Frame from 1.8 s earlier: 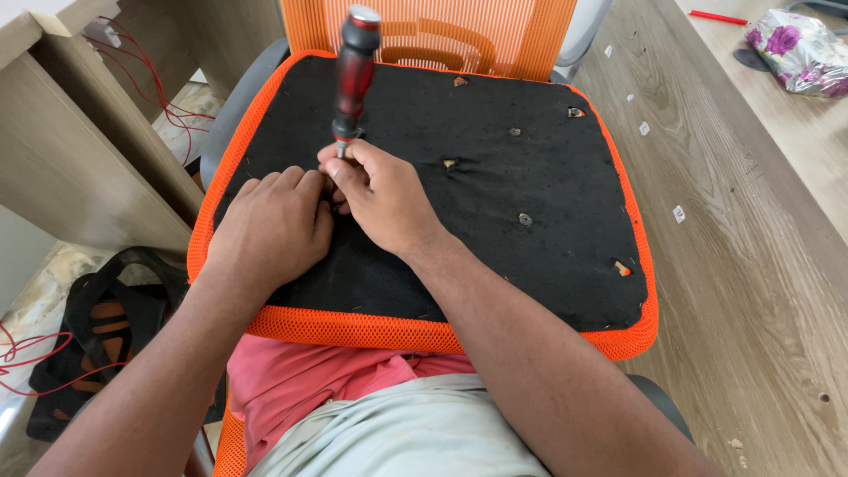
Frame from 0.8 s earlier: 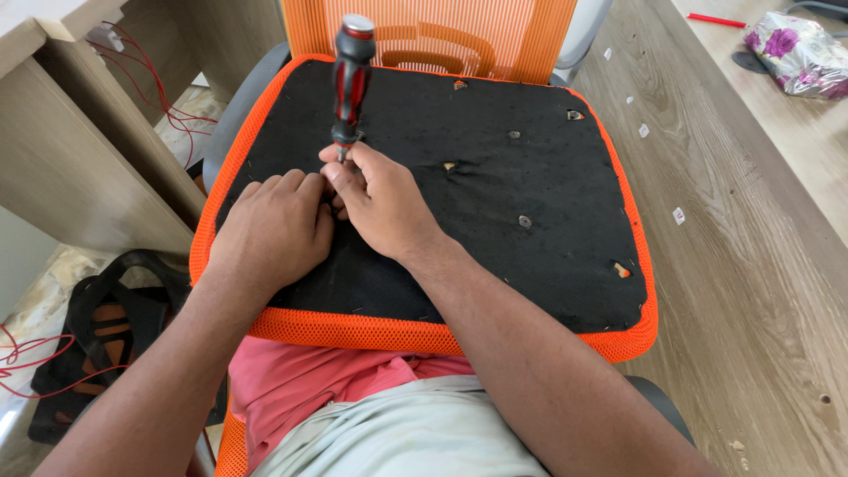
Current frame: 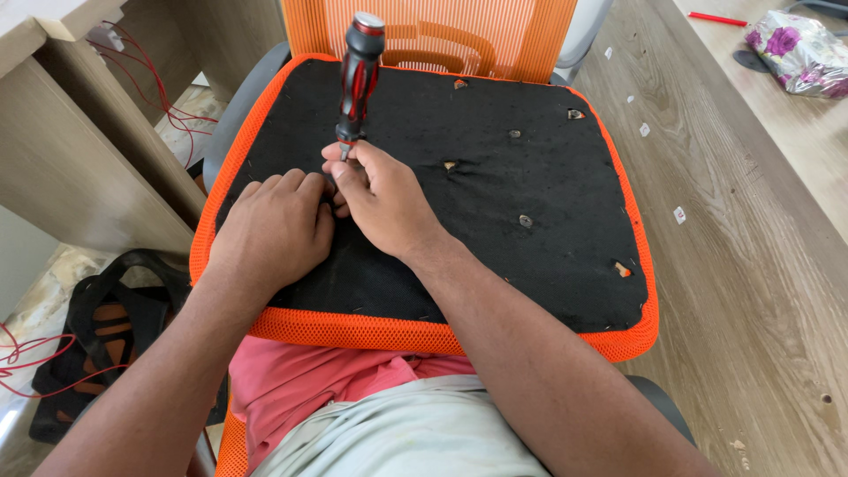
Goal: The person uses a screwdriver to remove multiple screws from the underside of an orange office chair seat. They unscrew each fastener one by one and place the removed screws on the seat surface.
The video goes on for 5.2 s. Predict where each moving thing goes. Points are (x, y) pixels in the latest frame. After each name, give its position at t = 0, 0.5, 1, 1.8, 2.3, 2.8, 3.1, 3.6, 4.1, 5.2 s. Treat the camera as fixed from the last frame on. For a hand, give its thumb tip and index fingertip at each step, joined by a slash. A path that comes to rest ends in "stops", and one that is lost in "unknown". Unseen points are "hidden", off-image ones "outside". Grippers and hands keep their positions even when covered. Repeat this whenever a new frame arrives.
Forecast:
red and black screwdriver: (356, 87) (336, 93) (340, 93) (339, 94) (332, 102) (358, 100) (351, 96) (342, 99) (372, 101) (488, 53)
left hand: (324, 208)/(316, 203) (325, 208)/(315, 202) (325, 206)/(315, 200) (325, 206)/(316, 202) (324, 207)/(315, 200) (334, 201)/(324, 197) (339, 203)/(326, 195) (339, 204)/(327, 196) (338, 204)/(329, 194) (380, 183)/(363, 173)
right hand: (336, 163)/(326, 155) (330, 167)/(320, 158) (329, 170)/(327, 167) (331, 169)/(324, 166) (323, 171)/(325, 167) (334, 149)/(339, 116) (316, 140)/(324, 134) (309, 150)/(333, 138) (340, 148)/(362, 143) (450, 71)/(441, 84)

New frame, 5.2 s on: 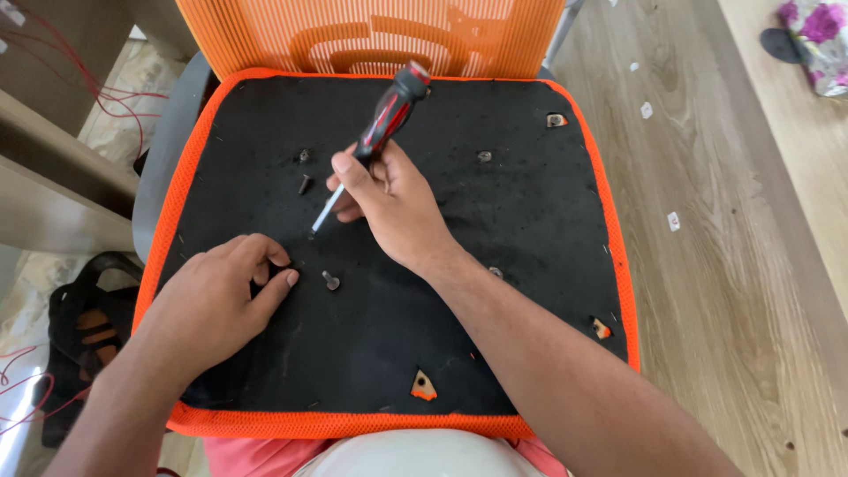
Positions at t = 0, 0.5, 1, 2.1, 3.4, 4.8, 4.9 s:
red and black screwdriver: (383, 126) (499, 45) (547, 15) (530, 21) (506, 48) (525, 34) (525, 32)
dark metal screw: (554, 121) (554, 121) hidden (505, 79) (493, 99) (499, 92) (500, 91)
left hand: (297, 280)/(278, 270) (410, 137)/(401, 101) (466, 127)/(462, 95) (499, 110)/(494, 97) (484, 123)/(482, 112) (457, 127)/(461, 115) (457, 127)/(461, 116)
right hand: (342, 159)/(342, 162) (464, 58)/(463, 66) (521, 42)/(523, 29) (532, 37)/(523, 19) (494, 84)/(492, 83) (500, 77)/(497, 76) (501, 78)/(495, 68)

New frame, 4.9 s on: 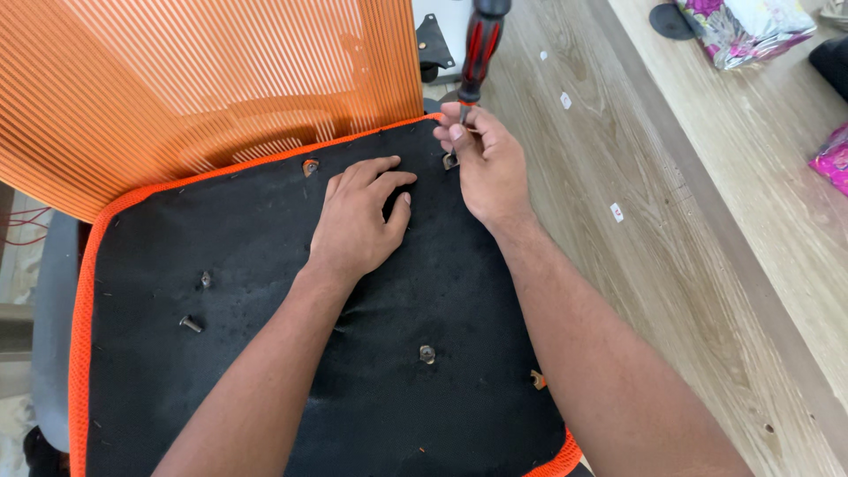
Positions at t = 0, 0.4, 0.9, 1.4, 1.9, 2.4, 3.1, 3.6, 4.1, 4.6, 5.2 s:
red and black screwdriver: (478, 58) (484, 51) (465, 48) (470, 54) (460, 64) (444, 63) (480, 50) (482, 50) (482, 49) (457, 51) (457, 56)
right hand: (455, 124)/(445, 107) (455, 121)/(451, 112) (452, 121)/(449, 118) (444, 125)/(455, 122) (441, 128)/(459, 121) (437, 131)/(440, 125) (454, 122)/(451, 119) (453, 118)/(445, 111) (457, 120)/(447, 115) (447, 125)/(444, 122) (443, 130)/(443, 126)

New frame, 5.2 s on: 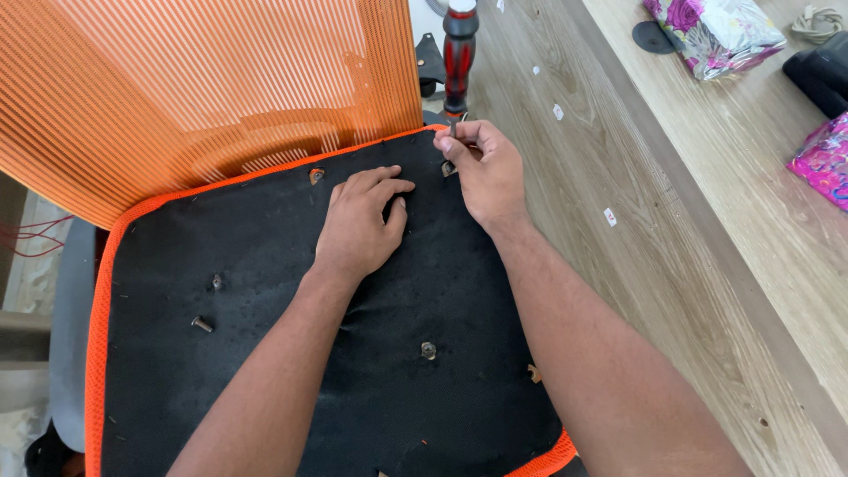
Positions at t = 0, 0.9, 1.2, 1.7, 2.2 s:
red and black screwdriver: (457, 69) (457, 71) (466, 81) (460, 81) (475, 72)

